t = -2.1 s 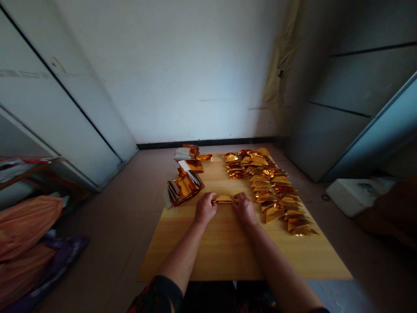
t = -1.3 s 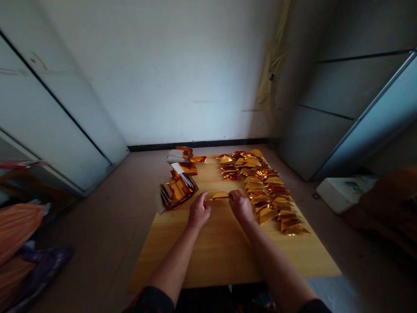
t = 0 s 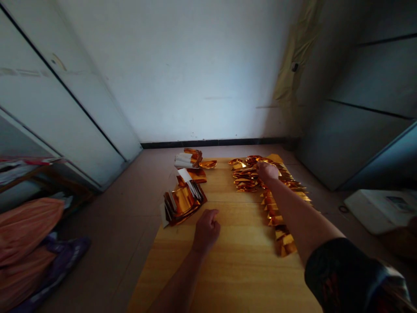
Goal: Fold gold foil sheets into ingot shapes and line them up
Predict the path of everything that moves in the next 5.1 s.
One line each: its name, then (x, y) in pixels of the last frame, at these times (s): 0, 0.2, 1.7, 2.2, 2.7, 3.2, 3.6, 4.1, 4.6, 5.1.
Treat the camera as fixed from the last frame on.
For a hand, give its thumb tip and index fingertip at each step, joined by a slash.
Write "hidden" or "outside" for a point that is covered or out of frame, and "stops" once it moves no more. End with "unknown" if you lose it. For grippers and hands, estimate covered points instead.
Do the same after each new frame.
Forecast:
gold foil sheet with white backing: (183, 199) (183, 199) (182, 196) (184, 195) (185, 198) (230, 218) (227, 219) (228, 216) (224, 222) (232, 240)
left hand: (212, 223)/(219, 213) (213, 224)/(219, 213) (194, 204)/(191, 202) (189, 205)/(191, 204) (198, 201)/(195, 201) (218, 233)/(230, 229) (221, 234)/(232, 228) (233, 241)/(236, 229) (214, 217)/(218, 207) (211, 228)/(222, 217)
right hand: (258, 168)/(258, 169) (260, 169)/(258, 168) (237, 218)/(234, 223) (237, 218)/(235, 223) (237, 218)/(234, 224) (246, 220)/(239, 208) (242, 221)/(237, 213) (239, 225)/(238, 209) (233, 247)/(222, 242) (229, 267)/(230, 270)

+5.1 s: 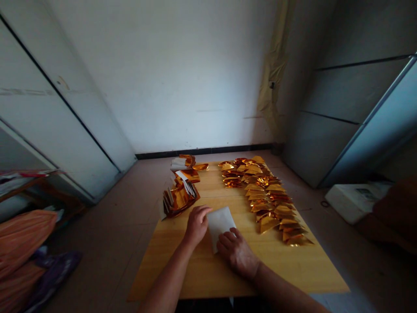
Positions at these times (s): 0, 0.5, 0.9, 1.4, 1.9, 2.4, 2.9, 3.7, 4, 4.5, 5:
gold foil sheet with white backing: (221, 226) (219, 227) (219, 211) (220, 217) (222, 217) (223, 216) stops
left hand: (203, 219)/(213, 209) (209, 226)/(217, 223) (208, 210)/(213, 205) (211, 219)/(212, 201) (215, 218)/(219, 207) (216, 217)/(219, 213) (216, 217)/(220, 212) stops
right hand: (219, 248)/(220, 250) (228, 235)/(223, 235) (231, 214)/(230, 208) (232, 221)/(231, 206) (234, 216)/(230, 214) (232, 213)/(231, 210) (231, 213)/(232, 209) (232, 214)/(231, 209) (233, 213)/(231, 210) (232, 213)/(231, 211) (232, 211)/(231, 215)

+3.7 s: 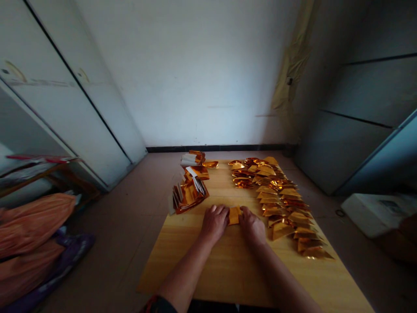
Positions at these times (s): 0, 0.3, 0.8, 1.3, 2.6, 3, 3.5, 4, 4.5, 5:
left hand: (227, 217)/(230, 210) (227, 217)/(230, 209) (228, 219)/(230, 209) (228, 218)/(231, 209) (226, 222)/(230, 209) (221, 222)/(230, 209) (223, 218)/(231, 210) (223, 221)/(223, 221) (221, 222)/(222, 220) (212, 221)/(219, 222)
right hand: (242, 215)/(241, 210) (242, 215)/(241, 211) (242, 214)/(241, 212) (242, 213)/(241, 216) (242, 219)/(240, 215) (248, 218)/(241, 217) (237, 216)/(229, 214) (234, 220)/(230, 221) (234, 221)/(231, 222) (238, 224)/(232, 221)

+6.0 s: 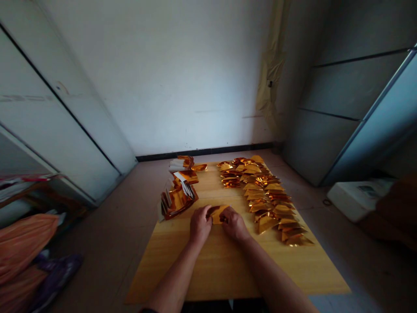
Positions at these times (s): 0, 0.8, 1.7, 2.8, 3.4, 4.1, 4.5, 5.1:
left hand: (208, 218)/(211, 206) (209, 218)/(212, 209) (209, 217)/(213, 214) (215, 220)/(217, 215) (215, 221)/(217, 215) (215, 219)/(217, 213) (215, 219)/(217, 213) (211, 214)/(214, 215)
right hand: (227, 222)/(220, 221) (226, 219)/(224, 201) (225, 217)/(222, 205) (221, 221)/(221, 218) (222, 219)/(221, 218) (222, 218)/(220, 216) (221, 215)/(220, 215) (227, 212)/(223, 206)

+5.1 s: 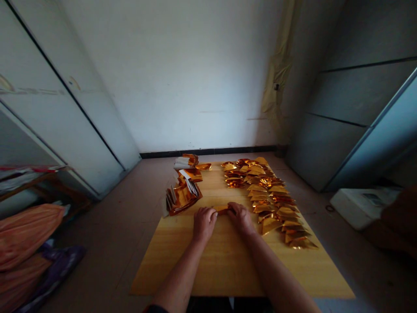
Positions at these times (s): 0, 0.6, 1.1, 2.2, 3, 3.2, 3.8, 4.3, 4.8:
left hand: (215, 213)/(217, 213) (212, 212)/(214, 203) (213, 212)/(216, 206) (220, 213)/(217, 213) stops
right hand: (230, 211)/(227, 206) (231, 210)/(228, 205) (232, 210)/(230, 206) (228, 212)/(232, 211) (234, 213)/(232, 212) (235, 212)/(232, 211) (237, 211)/(232, 206) (234, 212)/(232, 210) (236, 213)/(232, 213)

